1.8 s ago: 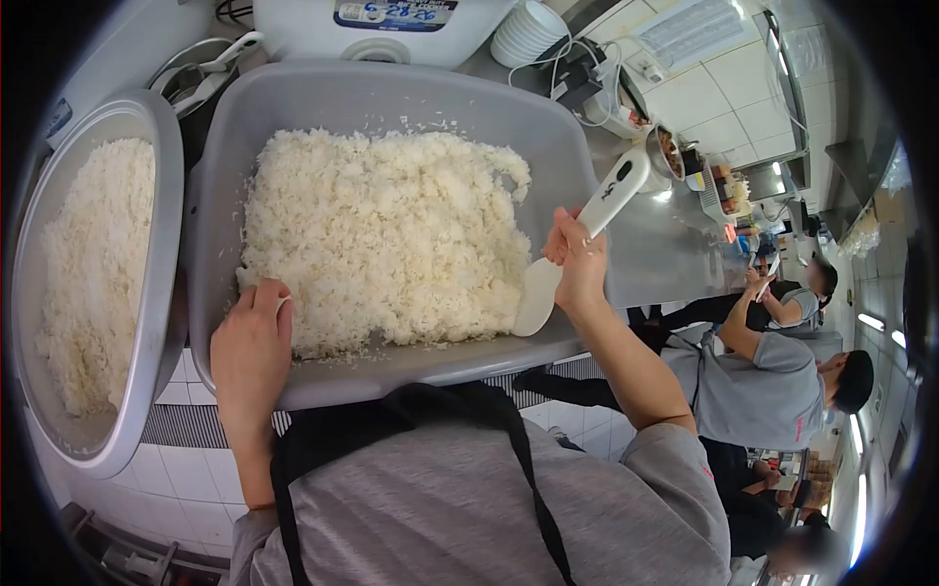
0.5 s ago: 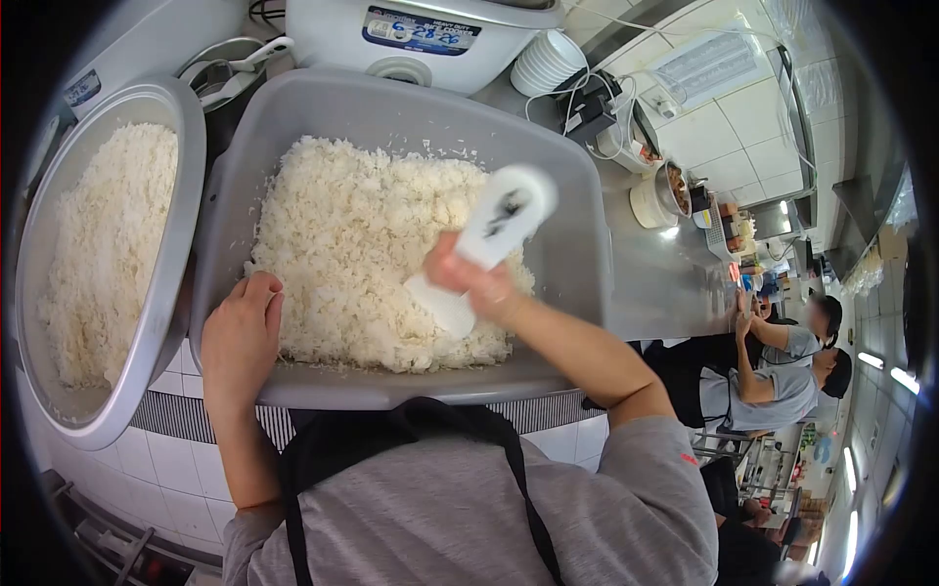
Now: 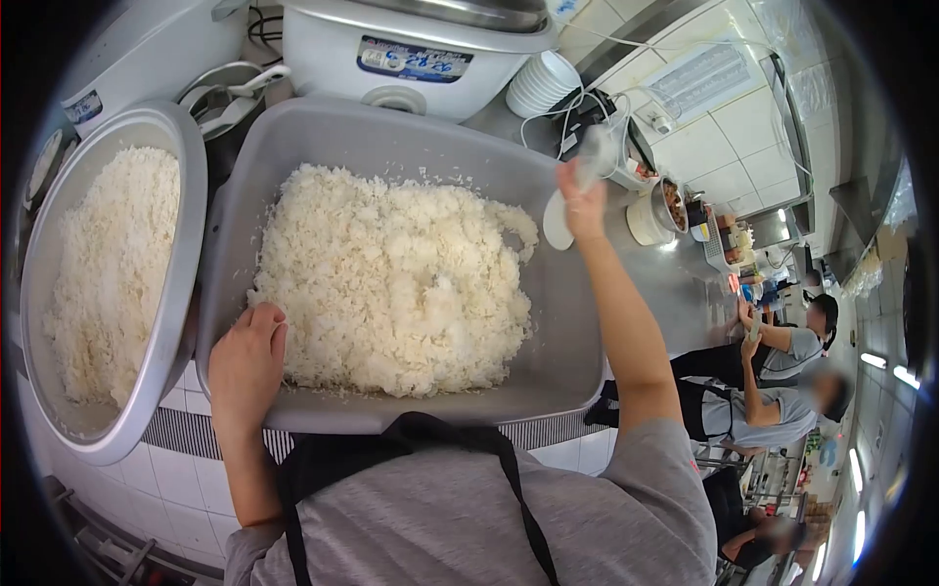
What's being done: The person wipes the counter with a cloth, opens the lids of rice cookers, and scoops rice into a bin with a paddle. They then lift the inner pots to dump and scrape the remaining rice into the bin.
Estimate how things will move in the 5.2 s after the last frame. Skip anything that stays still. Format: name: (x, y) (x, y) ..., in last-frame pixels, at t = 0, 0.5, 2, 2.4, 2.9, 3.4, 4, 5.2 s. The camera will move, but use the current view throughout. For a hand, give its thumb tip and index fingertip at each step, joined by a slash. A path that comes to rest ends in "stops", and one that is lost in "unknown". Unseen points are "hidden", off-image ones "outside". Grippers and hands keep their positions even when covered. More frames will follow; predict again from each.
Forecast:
white plastic rice paddle: (578, 188) (524, 176) (497, 183) (509, 223) (549, 121) (494, 195) (527, 172) (75, 214)
left hand: (278, 328)/(272, 323) (279, 329)/(272, 324) (285, 333)/(280, 324) (289, 336)/(283, 327) (281, 333)/(275, 329) (281, 334)/(273, 329) (279, 331)/(273, 328) (115, 474)/(101, 475)
right hand: (548, 174)/(549, 181) (480, 179)/(476, 186) (475, 170)/(479, 170) (468, 223)/(475, 222) (510, 108)/(516, 118) (481, 154)/(487, 163) (473, 166)/(477, 169) unknown

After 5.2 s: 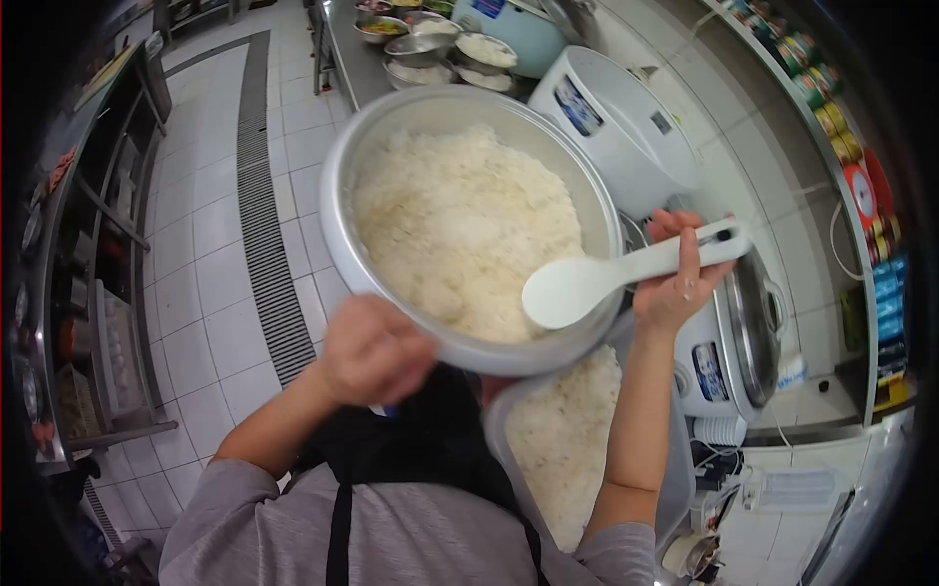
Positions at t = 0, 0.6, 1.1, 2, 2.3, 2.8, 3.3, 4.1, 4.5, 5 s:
white plastic rice paddle: (634, 268) (584, 280) (575, 276) (544, 307) (508, 284) (602, 297) (639, 554) (615, 252) (596, 263) (592, 284)
large metal rice cooker inner pot: (471, 230) (471, 230) (451, 219) (451, 200) (452, 178) (470, 172) (499, 200) (459, 175) (453, 180) (452, 172)
left hand: (419, 349)/(429, 341) (369, 214)/(388, 206) (378, 243)/(388, 233) (379, 240)/(385, 228) (353, 233)/(362, 215) (358, 124)/(363, 117) (396, 137)/(398, 136) (366, 217)/(370, 209) (364, 216)/(372, 209) (370, 208)/(374, 200)
right hand: (688, 233)/(723, 216) (601, 290)/(603, 274) (589, 275)/(591, 273) (492, 316)/(497, 304) (468, 282)/(478, 274) (574, 311)/(590, 294) (641, 546)/(643, 549) (620, 258)/(619, 255) (595, 272)/(593, 265) (587, 294)/(588, 286)

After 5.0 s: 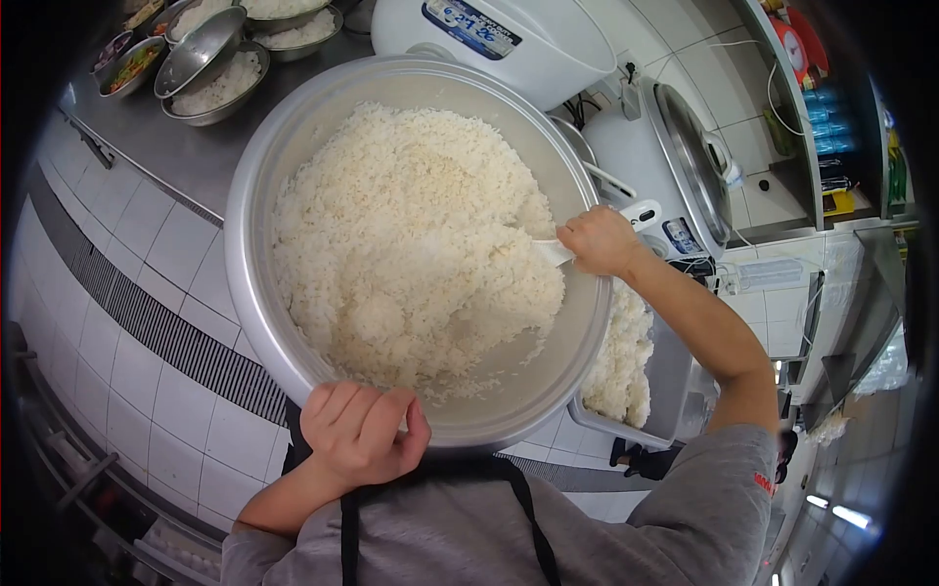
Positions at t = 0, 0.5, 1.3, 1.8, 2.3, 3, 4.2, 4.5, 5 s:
white plastic rice paddle: (580, 240) (574, 266) (598, 278) (698, 380) (742, 284) (547, 211) (478, 289) (523, 273) (432, 94)
large metal rice cooker inner pot: (418, 255) (426, 264) (457, 271) (524, 280) (487, 271) (410, 255) (426, 274) (420, 276) (401, 258)
left hand: (401, 403)/(404, 399) (399, 401)/(399, 399) (403, 414)/(401, 403) (406, 416)/(407, 399) (400, 412)/(402, 400) (413, 427)/(394, 415) (423, 441)/(386, 432) (412, 425)/(381, 430) (414, 438)/(380, 434)
right hand: (580, 253)/(576, 244) (574, 281)/(570, 272) (591, 292)/(595, 264) (681, 387)/(684, 374) (747, 303)/(749, 293) (551, 223)/(551, 213) (484, 300)/(484, 290) (533, 265)/(534, 263) (433, 86)/(437, 86)

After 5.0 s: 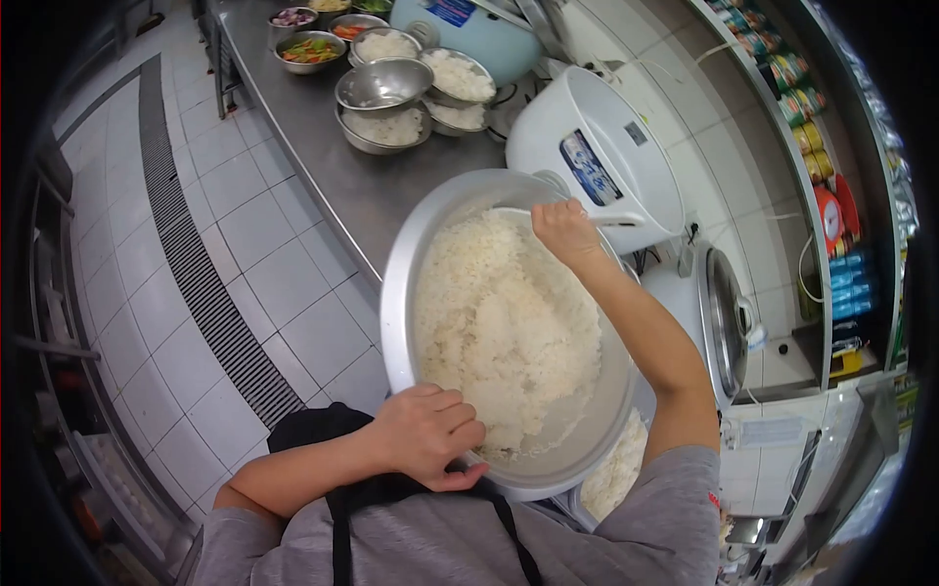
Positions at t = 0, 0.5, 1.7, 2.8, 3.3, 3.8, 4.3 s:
white plastic rice paddle: (552, 220) (558, 240) (638, 273) (541, 360) (629, 293) (601, 337) (673, 346)
left hand: (478, 457)/(459, 443) (486, 434)/(460, 431) (487, 438)/(465, 439) (493, 448)/(468, 445) (491, 442)/(468, 443) stops
right hand: (554, 214)/(556, 215) (558, 246)/(555, 242) (624, 275)/(625, 272) (554, 386)/(556, 374) (627, 294)/(627, 296) (599, 341)/(601, 336) (655, 350)/(655, 350)

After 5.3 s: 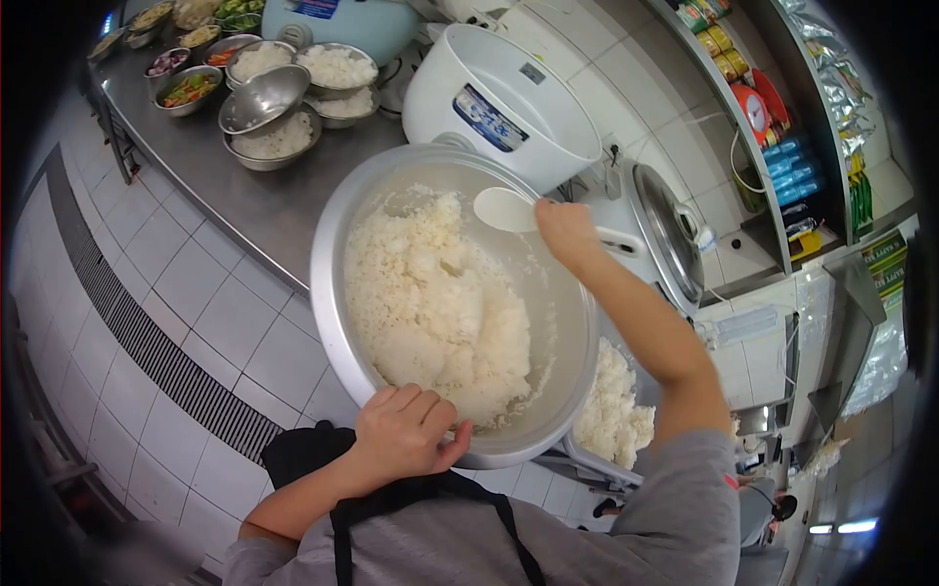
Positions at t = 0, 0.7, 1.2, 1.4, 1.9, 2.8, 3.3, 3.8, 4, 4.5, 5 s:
white plastic rice paddle: (550, 221) (518, 287) (513, 235) (500, 234) (494, 289) (501, 263) (486, 324) (567, 242) (503, 209) (518, 285) (593, 301)
large metal rice cooker inner pot: (455, 305) (453, 311) (444, 309) (438, 300) (443, 307) (445, 324) (450, 326) stops
left hand: (457, 419)/(440, 427) (428, 409)/(400, 413) (352, 228)/(346, 198) (339, 207)/(325, 167) (338, 190)/(324, 162) (386, 183)/(362, 180) (387, 182)/(364, 176) (391, 186)/(368, 177) (391, 187)/(369, 178) (392, 184)/(368, 175) (390, 182)/(369, 166)
right hand: (550, 221)/(551, 217) (515, 297)/(510, 285) (516, 235)/(513, 226) (502, 244)/(498, 233) (505, 298)/(499, 285) (506, 277)/(505, 264) (488, 333)/(486, 321) (569, 241)/(568, 238) (498, 210)/(498, 206) (500, 294)/(498, 278) (596, 317)/(601, 300)

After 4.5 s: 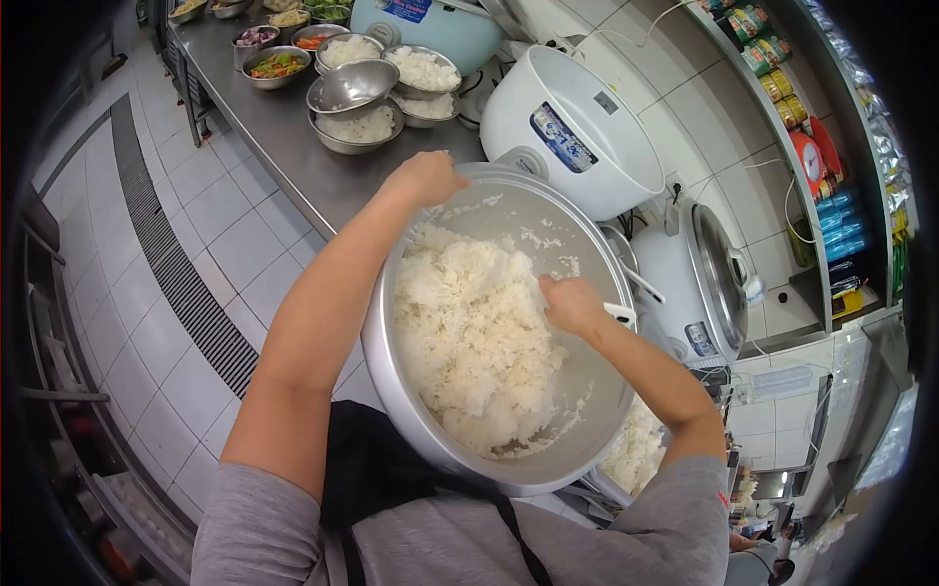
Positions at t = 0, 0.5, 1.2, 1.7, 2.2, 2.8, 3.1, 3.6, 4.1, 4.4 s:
white plastic rice paddle: (571, 300) (639, 327) (640, 327) (791, 396) (811, 423) (784, 471) (763, 502) (763, 526) (816, 468) (802, 453)
large metal rice cooker inner pot: (499, 327) (503, 331) (527, 362) (757, 379) (773, 390) (759, 394) (745, 414) (764, 434) (791, 398) (757, 400)
left hand: (467, 183)/(445, 172) (465, 181)/(446, 164) (374, 293)/(368, 280) (734, 338)/(707, 279) (722, 355)/(719, 336) (670, 332)/(672, 324) (671, 335)/(677, 331) (704, 340)/(714, 335) (797, 308)/(793, 308) (764, 316)/(764, 308)
right hand: (552, 306)/(553, 290) (639, 342)/(647, 326) (624, 334)/(624, 327) (802, 373)/(799, 361) (802, 418)/(806, 409) (778, 458)/(784, 455) (755, 487)/(765, 485) (767, 512)/(769, 511) (818, 459)/(821, 454) (805, 443)/(803, 436)

